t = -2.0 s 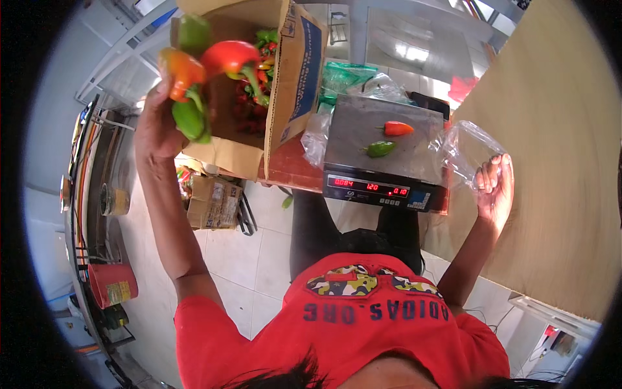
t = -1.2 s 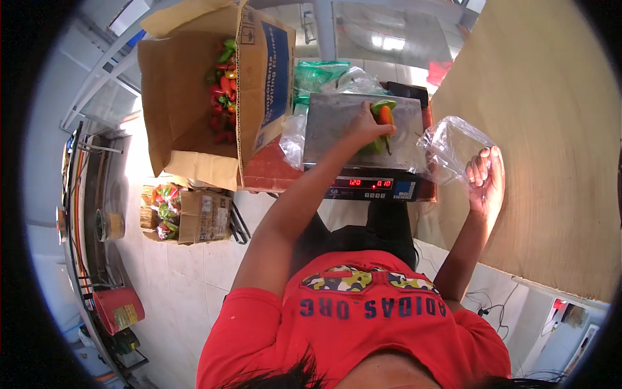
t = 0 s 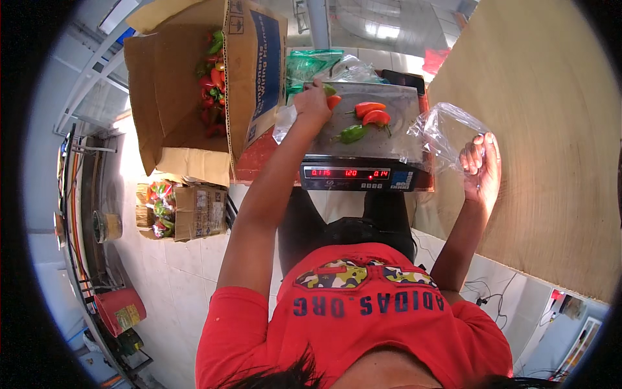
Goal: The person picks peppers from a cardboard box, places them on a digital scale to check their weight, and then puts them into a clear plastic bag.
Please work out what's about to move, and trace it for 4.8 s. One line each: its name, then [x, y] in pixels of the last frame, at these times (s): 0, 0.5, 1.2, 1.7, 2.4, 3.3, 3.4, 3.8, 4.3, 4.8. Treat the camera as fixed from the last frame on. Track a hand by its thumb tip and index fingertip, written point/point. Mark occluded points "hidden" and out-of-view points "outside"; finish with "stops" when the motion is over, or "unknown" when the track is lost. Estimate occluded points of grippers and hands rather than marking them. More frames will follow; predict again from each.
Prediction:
orange-red pepper: [333, 101] [342, 113] stops
dark green pepper: [328, 90] [336, 92] [314, 88] [326, 100] [349, 95] stops
bright green pepper: [341, 124] [327, 122] [314, 113] [315, 124] [330, 109] [325, 118] [325, 118] [317, 136] [323, 138] [323, 136]
left hand: [335, 109]/[315, 83] [337, 95]/[323, 86] [305, 87]/[315, 97] [315, 93]/[320, 104] [346, 91]/[333, 88] [338, 89]/[331, 87] [333, 92]/[325, 90] [335, 115]/[323, 102] [339, 123]/[328, 108] [344, 95]/[332, 83]

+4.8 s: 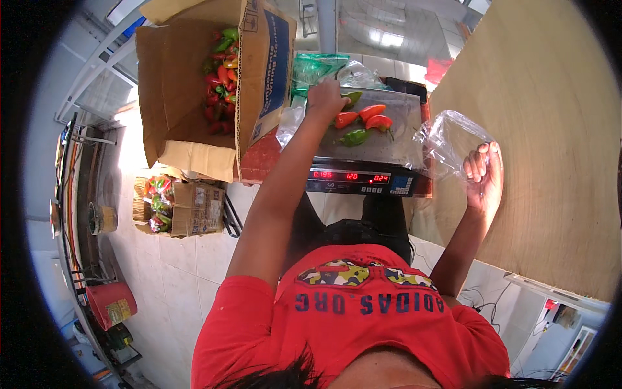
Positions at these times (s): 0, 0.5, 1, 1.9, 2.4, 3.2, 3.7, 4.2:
clear plastic bag: [452, 142] [451, 142] [448, 139] [440, 134] [441, 135] [441, 133] [446, 138] [439, 133]
dark green pepper: [351, 100] [371, 72] [370, 65] [234, 107] hidden hidden hidden hidden
bright green pepper: [327, 139] [330, 136] [337, 130] [211, 115] hidden hidden hidden hidden
left hand: [348, 100]/[336, 88] [368, 86]/[356, 66] [371, 89]/[354, 59] [220, 104]/[218, 93] [231, 76]/[234, 70] [194, 77]/[193, 77] [167, 59]/[182, 48] [224, 94]/[225, 86]
right hand: [497, 146]/[486, 151] [496, 145]/[485, 150] [495, 143]/[484, 147] [488, 135]/[477, 141] [486, 135]/[476, 141] [486, 135]/[475, 140] [495, 141]/[484, 146] [489, 136]/[479, 141]

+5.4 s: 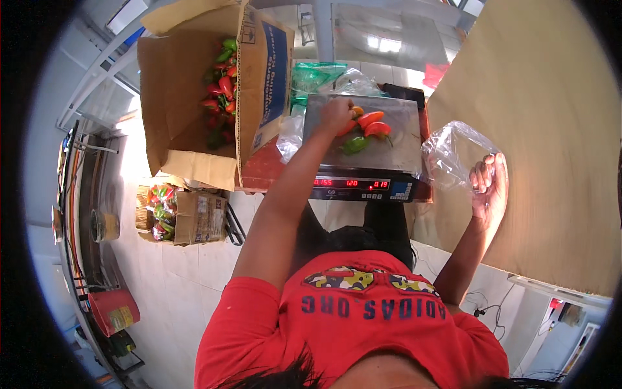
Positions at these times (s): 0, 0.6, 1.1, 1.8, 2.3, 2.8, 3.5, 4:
clear plastic bag: [455, 154] [398, 152] [322, 206] [311, 196] [341, 184] [369, 161] [370, 162] [345, 149]
curved green pepper: [355, 145] [355, 145] [355, 145] [351, 134] [349, 126] [383, 164] [377, 177] hidden
orange-red pepper: [347, 127] [347, 127] [347, 127] [346, 121] [345, 115] [396, 147] [369, 160] hidden
left hand: [353, 111]/[350, 104] [369, 118]/[371, 108] [308, 194]/[306, 177] [294, 167]/[295, 166] [332, 152]/[332, 150] [369, 130]/[366, 130] [363, 141]/[368, 135] [319, 132]/[329, 134]
right hand: [501, 156]/[491, 161] [403, 185]/[398, 177] [328, 186]/[324, 177] [348, 139]/[332, 121] [357, 131]/[346, 110] [381, 172]/[406, 140] [375, 177]/[375, 152] [382, 128]/[380, 105]

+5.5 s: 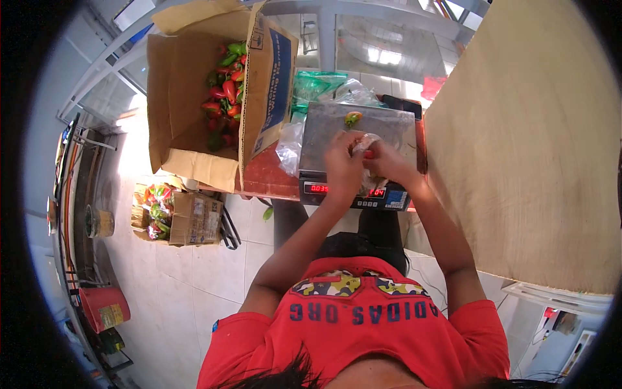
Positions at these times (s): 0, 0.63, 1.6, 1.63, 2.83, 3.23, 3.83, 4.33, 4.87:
clear plastic bag: [368, 160] [346, 145] [347, 149] [347, 149] [352, 129] [356, 128] [341, 137] [363, 144] [396, 154]
small yellow-green pepper: [353, 119] [353, 119] [353, 119] [353, 119] hidden [383, 106] [353, 149] hidden hidden
left hand: [361, 149]/[364, 138] [339, 121]/[344, 118] [338, 124]/[342, 120] [338, 125]/[343, 120] [332, 109]/[340, 106] [331, 104]/[337, 102] [322, 105]/[328, 105] [363, 123]/[375, 116] [393, 135]/[393, 118]
right hand: [359, 157]/[354, 148] [340, 139]/[338, 131] [337, 154]/[344, 149] [338, 153]/[344, 148] [354, 120]/[348, 106] [378, 110]/[379, 104] [354, 130]/[352, 115] [369, 98]/[369, 92] [365, 163]/[367, 139]

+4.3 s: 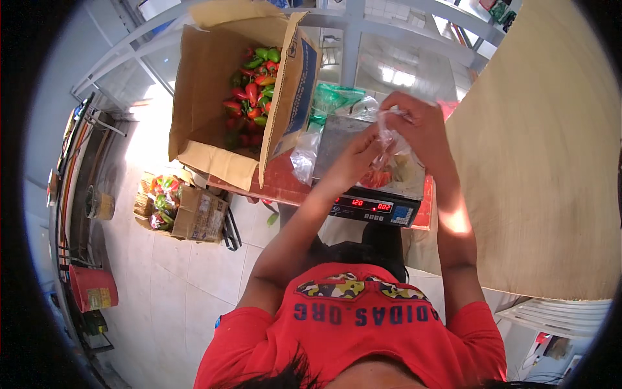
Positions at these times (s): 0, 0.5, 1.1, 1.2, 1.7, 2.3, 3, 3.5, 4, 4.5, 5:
clear plastic bag: [382, 156] [411, 168] [403, 168] [399, 170] [399, 174] [375, 182] [379, 159] [380, 168] [398, 189] [390, 157] [436, 164]
left hand: [384, 137]/[395, 132] [412, 149]/[413, 134] [402, 176]/[405, 187] [400, 174]/[404, 188] [385, 188]/[382, 191] [367, 180]/[373, 168] [371, 142]/[372, 144] [371, 152]/[362, 156] [403, 184]/[396, 177] [395, 154]/[386, 152] [416, 158]/[414, 159]
right hand: [392, 114]/[393, 109] [380, 175]/[384, 153] [421, 135]/[417, 132] [436, 131]/[430, 129] [476, 139]/[481, 137] [427, 194]/[425, 193] [364, 180]/[358, 179] [366, 191]/[363, 196] [421, 163]/[417, 155] [394, 176]/[388, 178] [413, 173]/[401, 171]

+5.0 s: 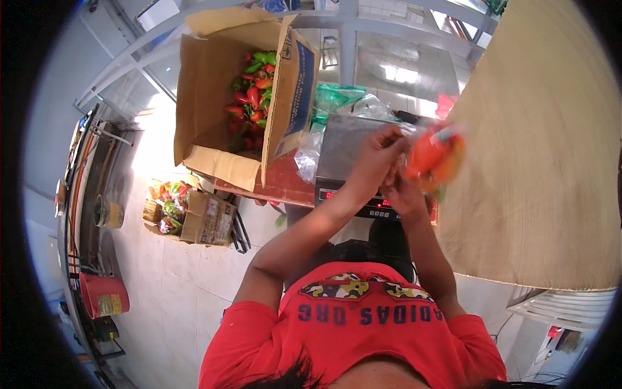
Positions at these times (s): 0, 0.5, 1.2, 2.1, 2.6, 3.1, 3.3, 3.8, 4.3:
clear plastic bag: [431, 156] [396, 179] [382, 157] [382, 147] [385, 154] [386, 166] [391, 169] [377, 184] [336, 215]
left hand: [409, 150]/[407, 152] [397, 166]/[390, 163] [380, 146]/[377, 151] [380, 157]/[382, 149] [383, 160]/[385, 150] [384, 159]/[383, 150] [386, 165]/[388, 158] [375, 174]/[373, 171] [321, 199]/[316, 200]
right hand: [409, 166]/[396, 164] [410, 156]/[403, 156] [385, 156]/[381, 166] [384, 148]/[385, 141] [390, 150]/[393, 146] [391, 156]/[395, 148] [393, 160]/[393, 148] [380, 176]/[378, 168] [349, 200]/[344, 193]

